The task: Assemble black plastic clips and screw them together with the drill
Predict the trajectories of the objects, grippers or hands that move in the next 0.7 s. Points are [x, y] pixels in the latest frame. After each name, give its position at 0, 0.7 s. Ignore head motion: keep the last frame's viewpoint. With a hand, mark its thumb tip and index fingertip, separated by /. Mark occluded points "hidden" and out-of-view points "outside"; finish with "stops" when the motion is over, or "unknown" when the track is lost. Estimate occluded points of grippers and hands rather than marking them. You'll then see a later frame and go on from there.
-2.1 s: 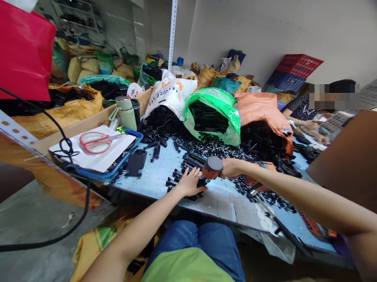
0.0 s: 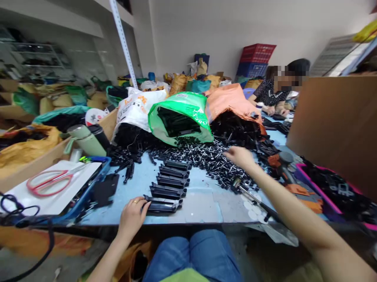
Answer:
bunch of assembled black clips: [168, 188] [149, 217]
left hand: [157, 206]/[156, 205] [139, 231]/[149, 225]
right hand: [234, 157]/[237, 156] [159, 203]/[161, 193]

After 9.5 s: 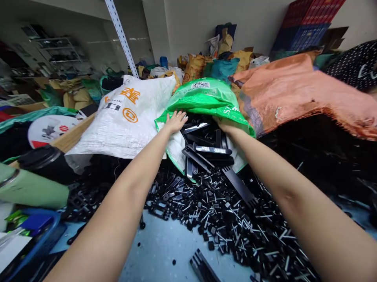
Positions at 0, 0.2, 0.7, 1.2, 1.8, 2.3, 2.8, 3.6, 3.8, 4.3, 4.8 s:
green woven sack: [205, 118] [202, 120] [198, 134] stops
black slotted clip base: [204, 269] [204, 269] [204, 269] [204, 269] outside outside outside outside outside outside outside
black slotted clip base: hidden hidden hidden [179, 257] [220, 253] stops
left hand: [197, 118]/[196, 113] [164, 144]/[166, 142] [122, 188]/[119, 176] outside outside/[88, 276] outside outside unknown
right hand: [224, 122]/[229, 117] [213, 142]/[216, 133] [181, 178]/[185, 165] unknown

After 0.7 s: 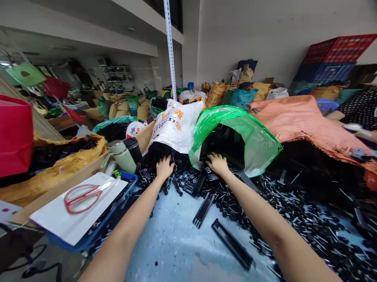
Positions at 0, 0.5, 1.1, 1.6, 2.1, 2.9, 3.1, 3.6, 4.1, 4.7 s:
black slotted clip base: [232, 244] [232, 244] [226, 256] [223, 268] outside outside outside outside outside outside
black slotted clip base: hidden [208, 211] [232, 219] stops
black plastic clip arm: hidden hidden hidden [193, 264] [199, 268] outside outside outside outside outside
left hand: [182, 164]/[180, 158] [189, 207]/[190, 201] [180, 197]/[176, 193] [200, 272]/[201, 270] outside outside outside outside outside outside
right hand: [216, 164]/[217, 158] [221, 247]/[218, 233] outside/[237, 279] outside outside outside outside outside outside outside

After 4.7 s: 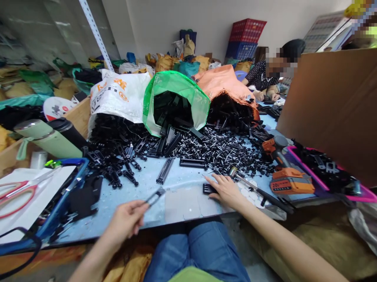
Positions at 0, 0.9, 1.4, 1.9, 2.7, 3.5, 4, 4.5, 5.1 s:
black slotted clip base: [212, 189] [223, 187] [223, 187] [223, 187] [208, 187] [187, 185] [195, 190] [194, 195] [188, 188]
black plastic clip arm: [154, 198] [222, 214] [365, 183] hidden hidden hidden hidden hidden hidden
black plastic clip arm: hidden hidden hidden hidden [129, 176] [174, 192] [175, 198] [175, 194] [177, 188]
left hand: [158, 206]/[155, 213] [221, 221]/[217, 208] unknown
right hand: [216, 197]/[214, 180] [248, 219]/[239, 214] outside outside [212, 190]/[208, 181] [190, 188]/[187, 176] [191, 196]/[194, 175] [193, 184]/[190, 177] [194, 189]/[187, 178]

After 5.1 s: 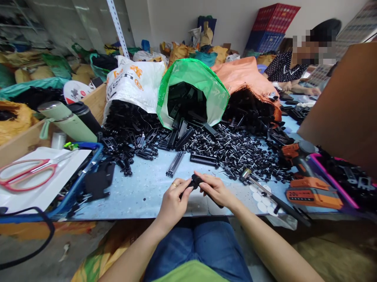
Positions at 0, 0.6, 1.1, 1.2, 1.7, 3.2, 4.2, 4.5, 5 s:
black slotted clip base: [201, 184] [198, 191] [199, 187] [199, 187] [192, 186] [193, 193] [211, 192] stops
black plastic clip arm: [192, 183] [190, 181] [193, 202] [194, 203] hidden hidden [194, 198] stops
black forked clip arm: hidden hidden hidden hidden [243, 125] [216, 198] [232, 200] stops
small metal screw: hidden hidden hidden hidden hidden hidden [175, 171] [219, 181] [257, 199]
left hand: [200, 190]/[203, 180] [195, 185]/[197, 174] [200, 189]/[208, 183] [199, 190]/[207, 183] [207, 190]/[211, 184] [221, 207]/[216, 191] [185, 175]/[184, 175] [230, 191]/[227, 188] [264, 213]/[268, 209]
right hand: [210, 187]/[203, 174] [203, 187]/[200, 172] [247, 128]/[244, 125] [250, 125]/[247, 123] [250, 133]/[247, 129] [224, 204]/[227, 200] [235, 152]/[232, 150] [227, 138]/[224, 136] [226, 141]/[225, 140]

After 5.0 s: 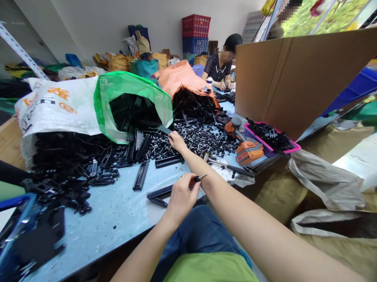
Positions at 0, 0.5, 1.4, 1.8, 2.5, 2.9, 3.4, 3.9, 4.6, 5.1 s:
black slotted clip base: [162, 192] [162, 192] [162, 192] [162, 192] [162, 192] [162, 192] [156, 193] [155, 194] [174, 220] [151, 196]
black slotted clip base: [168, 161] [168, 161] [168, 161] [168, 161] [168, 161] [168, 161] [168, 161] [168, 161] [168, 161] [163, 167]
black forked clip arm: [183, 188] [183, 188] [183, 188] [183, 188] [183, 188] [183, 188] [183, 188] [170, 194] hidden hidden
small metal screw: [200, 178] [202, 175] [208, 180] [210, 182] [212, 188] [211, 191] [139, 199] [143, 199] hidden hidden
left hand: [207, 185]/[209, 181] [207, 182]/[208, 177] [211, 187]/[217, 183] [211, 189]/[216, 185] [213, 194]/[219, 195] [217, 203]/[224, 202] [147, 199]/[152, 197] [152, 196]/[156, 194] [166, 209]/[174, 214] [176, 191]/[171, 180]
right hand: [179, 140]/[177, 139] [179, 140]/[177, 139] [179, 140]/[178, 139] [179, 140]/[177, 139] [179, 140]/[178, 140] [178, 140]/[177, 140] [185, 179]/[187, 178] [181, 185]/[182, 189] [191, 198]/[193, 207] [170, 163]/[169, 163]

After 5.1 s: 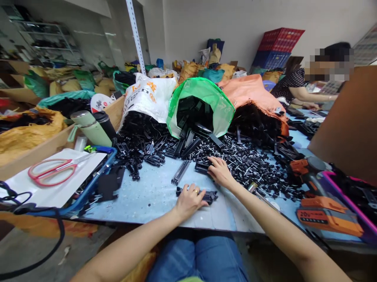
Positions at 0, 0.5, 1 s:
black slotted clip base: [196, 195] [188, 170] [188, 170]
black slotted clip base: [204, 169] [205, 193] [203, 192]
left hand: [217, 202]/[214, 188] [159, 162]/[162, 162] [178, 196]/[186, 194]
right hand: [218, 171]/[218, 171] [215, 203]/[209, 194] [207, 199]/[204, 188]

